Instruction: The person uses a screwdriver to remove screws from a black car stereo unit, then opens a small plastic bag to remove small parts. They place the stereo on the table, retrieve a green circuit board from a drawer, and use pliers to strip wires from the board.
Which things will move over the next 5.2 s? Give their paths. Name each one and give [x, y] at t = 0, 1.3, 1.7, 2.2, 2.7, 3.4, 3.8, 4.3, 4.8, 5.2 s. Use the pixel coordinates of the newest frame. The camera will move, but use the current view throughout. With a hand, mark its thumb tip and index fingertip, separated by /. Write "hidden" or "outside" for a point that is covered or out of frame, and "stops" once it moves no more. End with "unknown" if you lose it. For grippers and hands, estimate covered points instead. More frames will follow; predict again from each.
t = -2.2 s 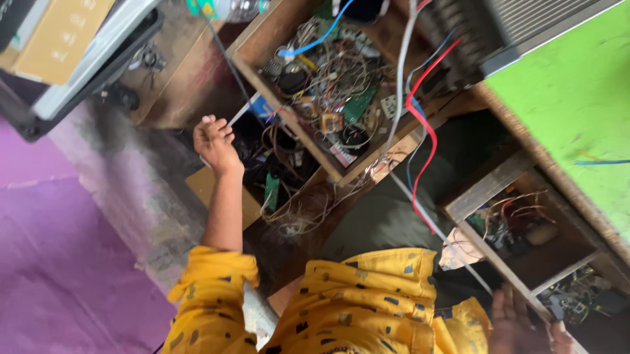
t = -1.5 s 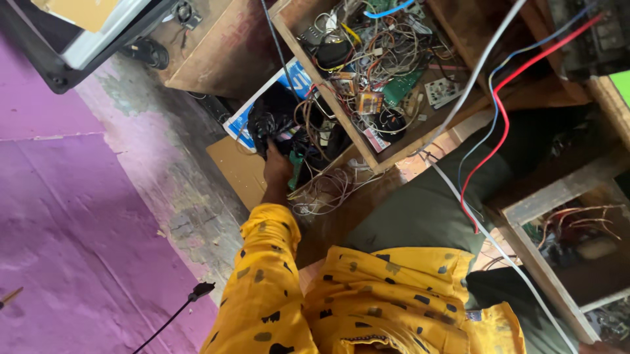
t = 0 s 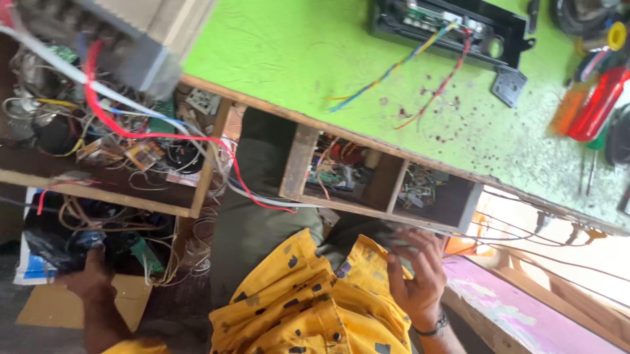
green circuit board with red component: hidden hidden [320, 162] [372, 168] [369, 183] [398, 202] [393, 198] [396, 189] [399, 192] [407, 187]
green circuit board with silver capacitors: hidden [73, 271] [76, 268] [23, 246] [105, 187] [156, 146] [126, 166] [82, 263] [75, 263] [71, 263]
small black plastic bag: [65, 244] [59, 242] [59, 242] [59, 242] [59, 242] [59, 242] [59, 242] [57, 244] [48, 231] [66, 240]
left hand: [100, 228]/[46, 256] [24, 261]/[63, 239] [34, 261]/[63, 243] [34, 234]/outside [140, 198]/[51, 181] [175, 162]/[117, 117] [149, 170]/[80, 141] [46, 250]/[74, 240] [27, 223]/outside [21, 263]/[26, 287]
right hand: [393, 249]/[398, 241] [305, 177]/[304, 155] [338, 178]/[339, 169] [371, 173]/[380, 165] [368, 184]/[380, 195] [389, 205]/[396, 204] [385, 202]/[390, 198] [389, 196]/[395, 196] [394, 200]/[400, 199] [401, 195]/[407, 195]

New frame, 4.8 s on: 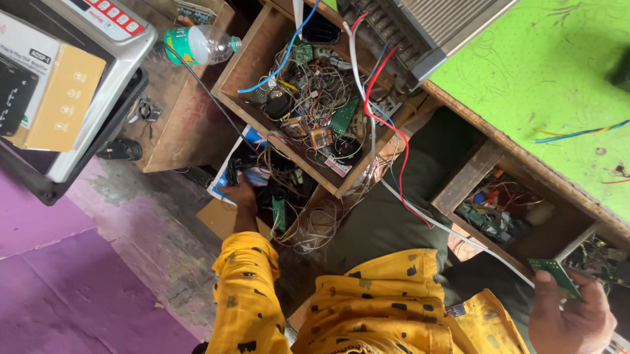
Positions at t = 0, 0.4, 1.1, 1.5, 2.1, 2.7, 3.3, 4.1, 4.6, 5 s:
green circuit board with red component: [556, 276] [570, 277] [574, 279] [560, 277] [510, 321] [456, 263] [458, 260] [521, 279] [531, 306] [496, 292]
green circuit board with silver capacitors: [244, 198] [240, 196] [255, 193] [247, 182] [257, 194] stops
small black plastic bag: [242, 169] [245, 179] [246, 179] [248, 179] [259, 191] stops
small metal potentiometer: hidden hidden hidden hidden hidden hidden hidden [548, 297] [539, 313] [506, 310]
left hand: [238, 158]/[203, 179] [222, 182]/[214, 199] [230, 185]/[242, 184] [252, 166]/[222, 188] [439, 296]/[468, 250] [455, 229]/[484, 256] [448, 222]/[491, 256] [547, 301]/[556, 277] [524, 296]/[552, 287] [506, 261]/[514, 292]
right hand: [545, 282]/[554, 285] [557, 282]/[564, 285] [571, 284]/[576, 283] [557, 299]/[598, 280] [474, 346]/[541, 338] outside [568, 279]/[580, 281] [528, 306]/[584, 294] [520, 325]/[564, 318] [489, 317]/[525, 315]

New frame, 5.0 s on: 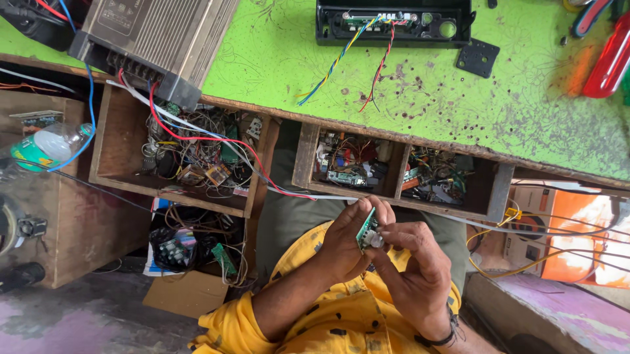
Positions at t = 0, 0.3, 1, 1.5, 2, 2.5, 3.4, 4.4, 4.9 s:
green circuit board with red component: [367, 229] [366, 231] [365, 230] [366, 228] [369, 227] [368, 224] [377, 222] stops
small metal potentiometer: [374, 239] [372, 242] [374, 237] [372, 236] [375, 234] [373, 229] [401, 223] [398, 230] [398, 233]
left hand: [361, 201]/[380, 222] [361, 204]/[378, 224] [358, 204]/[378, 222] [362, 203]/[377, 219] [365, 203]/[381, 218] [364, 202]/[380, 216] [396, 243]/[381, 192] [388, 244]/[388, 195] [389, 247]/[389, 200]
right hand: [369, 251]/[384, 234] [366, 256]/[382, 238] [370, 251]/[381, 234] [370, 250]/[382, 237] [371, 248]/[384, 235] [370, 247]/[383, 234] [397, 239]/[403, 214] [402, 234]/[402, 217] [402, 238]/[401, 221]

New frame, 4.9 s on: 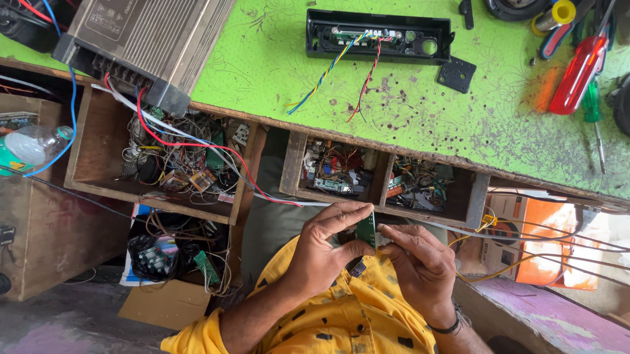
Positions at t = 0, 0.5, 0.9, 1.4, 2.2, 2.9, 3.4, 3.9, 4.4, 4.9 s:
green circuit board with red component: [365, 229] [371, 228] [376, 234] [372, 223] [372, 230] [362, 234] [355, 229] [356, 235] [362, 249] [366, 252]
small metal potentiometer: [383, 239] [388, 235] [394, 227] [384, 225] [385, 232] [373, 223] [368, 218] [367, 232] hidden hidden
left hand: [374, 253]/[374, 207] [377, 254]/[375, 202] [381, 264]/[382, 212] [370, 236]/[376, 209] [355, 228]/[364, 221] [367, 230]/[379, 214] [361, 226]/[370, 211] [367, 240]/[370, 212] [356, 220]/[375, 220] [364, 211]/[386, 222]
right hand: [386, 244]/[386, 227] [387, 248]/[389, 224] [394, 237]/[399, 204] [386, 236]/[396, 216] [388, 244]/[395, 225] [389, 242]/[398, 208] [370, 239]/[380, 225] [372, 246]/[370, 223] [369, 254]/[366, 230] [382, 256]/[373, 226]

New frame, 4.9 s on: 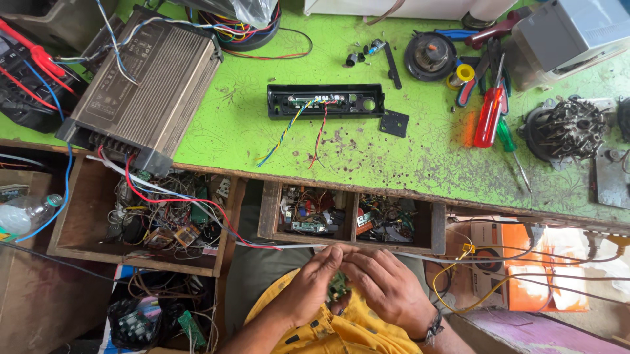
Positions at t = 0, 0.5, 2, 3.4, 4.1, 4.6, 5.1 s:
green circuit board with red component: [338, 285] hidden [327, 126] stops
small metal potentiometer: hidden hidden [396, 154] [383, 136] [381, 149] [380, 155] [377, 149]
wire stripper pliers with red-blue handles: [478, 79] [478, 79] [482, 78] [470, 164] [411, 170] [412, 175] [405, 180]
left hand: [336, 248]/[360, 257] [387, 216]/[396, 229] [396, 156]/[402, 141] [383, 144]/[393, 125] [381, 157]/[391, 142] [379, 162]/[389, 148] [377, 154]/[389, 141]
right hand: [358, 290]/[344, 261] [402, 246]/[394, 233] [457, 101]/[475, 87] [474, 169]/[488, 171] [414, 187]/[426, 143] [415, 192]/[427, 144] [402, 194]/[420, 179]

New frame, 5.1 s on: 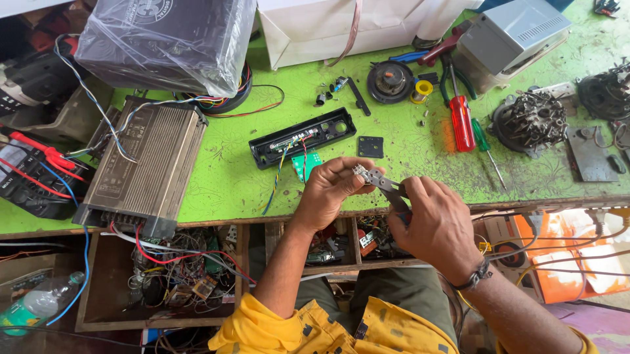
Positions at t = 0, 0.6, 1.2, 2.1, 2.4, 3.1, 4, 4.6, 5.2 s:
small metal potentiometer: [361, 173] [357, 168] [358, 170] [359, 170] [357, 168] [363, 167] [365, 158] stops
wire stripper pliers with red-blue handles: [395, 196] [388, 196] [387, 195] [385, 199] [406, 189] [452, 107] [446, 179] [443, 215] [441, 173]
left hand: [362, 178]/[371, 163] [352, 169]/[366, 158] [356, 171]/[369, 163] [356, 172]/[369, 163] [357, 170]/[367, 160] [363, 169]/[350, 144] [358, 176]/[356, 167] [361, 178]/[358, 168] [397, 197]/[397, 174]
right hand: [393, 210]/[406, 193] [383, 214]/[398, 194] [385, 206]/[398, 184] [377, 220]/[392, 214] [394, 207]/[399, 193] [446, 118]/[443, 116] [416, 235]/[419, 237] [440, 239]/[441, 237] [420, 186]/[418, 181]

